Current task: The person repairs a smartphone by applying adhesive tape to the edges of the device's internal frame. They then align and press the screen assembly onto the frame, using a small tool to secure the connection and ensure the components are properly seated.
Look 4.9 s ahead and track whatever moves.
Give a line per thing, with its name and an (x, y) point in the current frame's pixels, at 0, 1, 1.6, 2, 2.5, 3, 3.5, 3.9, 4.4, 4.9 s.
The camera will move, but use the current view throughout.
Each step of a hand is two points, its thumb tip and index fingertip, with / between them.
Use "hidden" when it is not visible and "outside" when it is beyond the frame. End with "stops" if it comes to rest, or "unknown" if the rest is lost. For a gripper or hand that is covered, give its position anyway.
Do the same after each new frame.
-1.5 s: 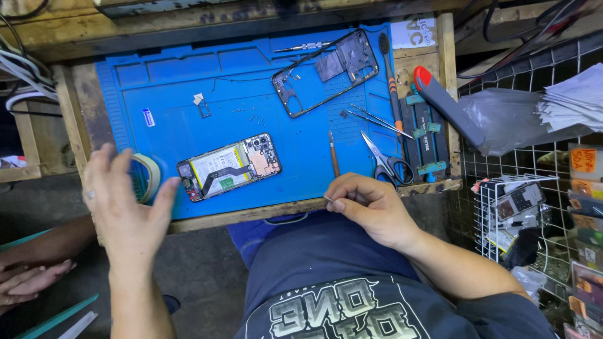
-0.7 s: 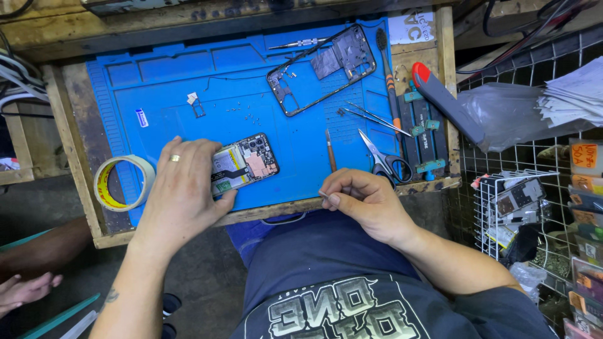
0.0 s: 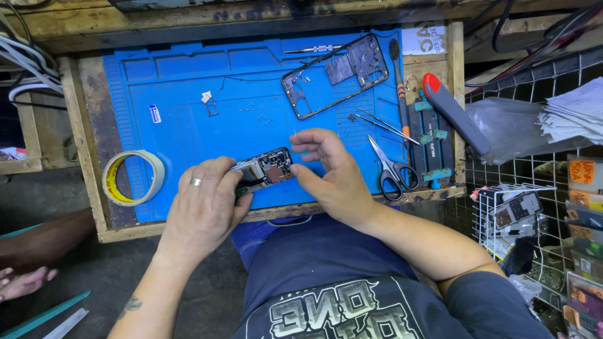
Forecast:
smartphone screen assembly: (247, 173) (253, 177) (295, 176) (309, 158) (321, 154) stops
small piece of tape: hidden (287, 118) (322, 85) (339, 134) (329, 153) (327, 154) (326, 154) (324, 153) (325, 152) hidden
left hand: (248, 198)/(236, 169) (246, 191)/(241, 187) (277, 191)/(285, 175) (307, 176)/(296, 163) (320, 177)/(306, 162) (322, 178)/(307, 164) (325, 177)/(309, 163) stops
right hand: (294, 170)/(298, 136) (290, 162)/(291, 123) (322, 136)/(328, 92) (349, 138)/(349, 135) (338, 156)/(339, 156) (336, 159)/(337, 157) (335, 158)/(337, 156) (332, 157)/(336, 155) (329, 155)/(335, 154) (330, 153)/(334, 131)

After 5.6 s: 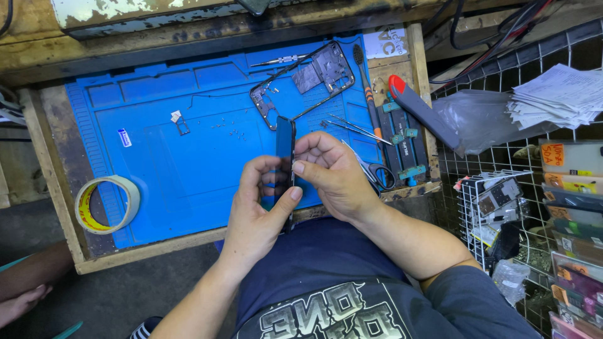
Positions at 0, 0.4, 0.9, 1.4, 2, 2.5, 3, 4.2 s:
smartphone screen assembly: (285, 170) (290, 169) (291, 170) (289, 172) (301, 182) (300, 183) (300, 184) (296, 193)
small piece of tape: hidden hidden hidden (291, 178) (299, 190) hidden hidden (294, 192)
left hand: (300, 191)/(283, 161) (292, 181)/(287, 154) (291, 182)/(288, 158) (285, 184)/(284, 162) (292, 197)/(298, 176) (295, 198)/(299, 175) (298, 198)/(298, 173) (286, 193)/(301, 180)
right hand: (298, 166)/(297, 150) (298, 170)/(302, 149) (300, 176)/(303, 151) (303, 178)/(304, 158) (306, 196)/(305, 165) (307, 194)/(307, 166) (305, 191)/(306, 163) (304, 195)/(307, 133)

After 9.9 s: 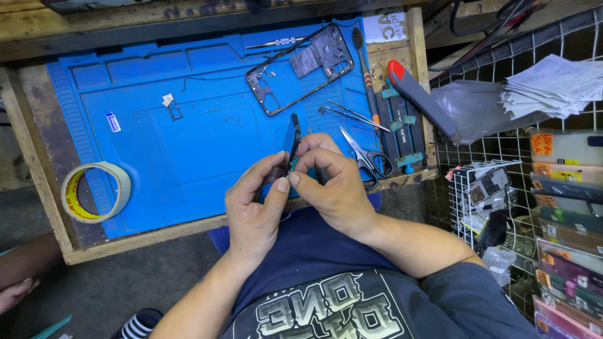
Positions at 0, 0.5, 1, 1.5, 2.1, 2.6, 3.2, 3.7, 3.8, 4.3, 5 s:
smartphone screen assembly: (288, 164) (287, 165) (284, 169) (280, 172) (244, 162) (215, 154) (217, 154) (216, 148) (217, 147) (249, 167) (264, 181)
black phone frame: (300, 70) (300, 70) (300, 70) (300, 70) (300, 70) (300, 70) (301, 66) (307, 79) (309, 92) (306, 142) (307, 149)
small piece of tape: hidden hidden (284, 170) (283, 160) hidden hidden (215, 136) (214, 130) (213, 129) hidden hidden
left hand: (288, 181)/(282, 157) (283, 178)/(283, 156) (274, 176)/(281, 156) (268, 172)/(277, 151) (246, 176)/(231, 144) (223, 171)/(195, 137) (219, 166)/(201, 132) (210, 156)/(207, 126) (206, 154)/(210, 125) (247, 177)/(241, 140) (265, 193)/(255, 157)
right hand: (291, 181)/(297, 179) (292, 180)/(297, 176) (291, 175)/(299, 170) (294, 183)/(290, 163) (338, 137)/(335, 120) (342, 104)/(338, 92) (335, 89)/(328, 80) (347, 99)/(341, 91) (352, 110)/(343, 101) (351, 146)/(339, 140) (340, 147)/(332, 134)

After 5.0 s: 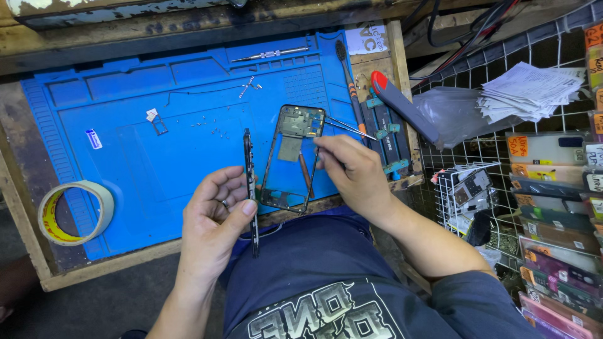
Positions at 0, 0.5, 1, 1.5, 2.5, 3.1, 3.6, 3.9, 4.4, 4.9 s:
smartphone screen assembly: (251, 191) (255, 195) (267, 210) (258, 210) (248, 182) (253, 181) (261, 181) (264, 179) stops
black phone frame: (292, 158) (291, 160) (286, 164) (279, 171) (268, 175) (267, 179) stops
left hand: (251, 203)/(240, 168) (257, 207)/(245, 170) (267, 232)/(251, 187) (260, 220)/(240, 182) (252, 195)/(236, 164) (258, 195)/(244, 164) (264, 197)/(247, 160) (267, 197)/(252, 161) (269, 199)/(254, 160) (273, 202)/(256, 159)
right hand: (324, 156)/(316, 142) (316, 165)/(316, 133) (307, 158)/(305, 136) (303, 156)/(297, 144) (291, 181)/(281, 150) (280, 194)/(271, 145) (276, 196)/(266, 147) (278, 198)/(266, 149) (279, 198)/(268, 151) (282, 199)/(272, 150)

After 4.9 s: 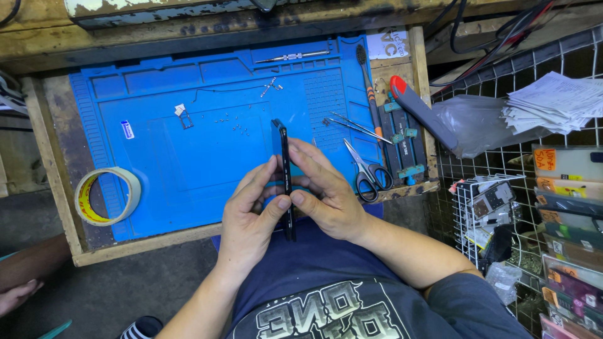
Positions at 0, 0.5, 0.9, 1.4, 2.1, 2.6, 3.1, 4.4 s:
smartphone screen assembly: (283, 178) (281, 175) (278, 171) (285, 173) (283, 236) (286, 243) (287, 247) (291, 249)
black phone frame: (287, 179) (290, 177) (289, 172) (289, 173) (283, 234) (286, 241) (287, 245) (291, 248)
left hand: (288, 199)/(275, 158) (294, 201)/(274, 160) (298, 199)/(267, 158) (304, 201)/(273, 165) (281, 213)/(291, 189) (273, 230)/(295, 198) (252, 235)/(299, 201) (289, 232)/(284, 220)
right hand: (297, 197)/(291, 149) (304, 197)/(295, 159) (298, 204)/(299, 157) (303, 187)/(308, 158) (307, 231)/(299, 213) (306, 224)/(303, 212) (295, 226)/(292, 217) (303, 224)/(298, 213)

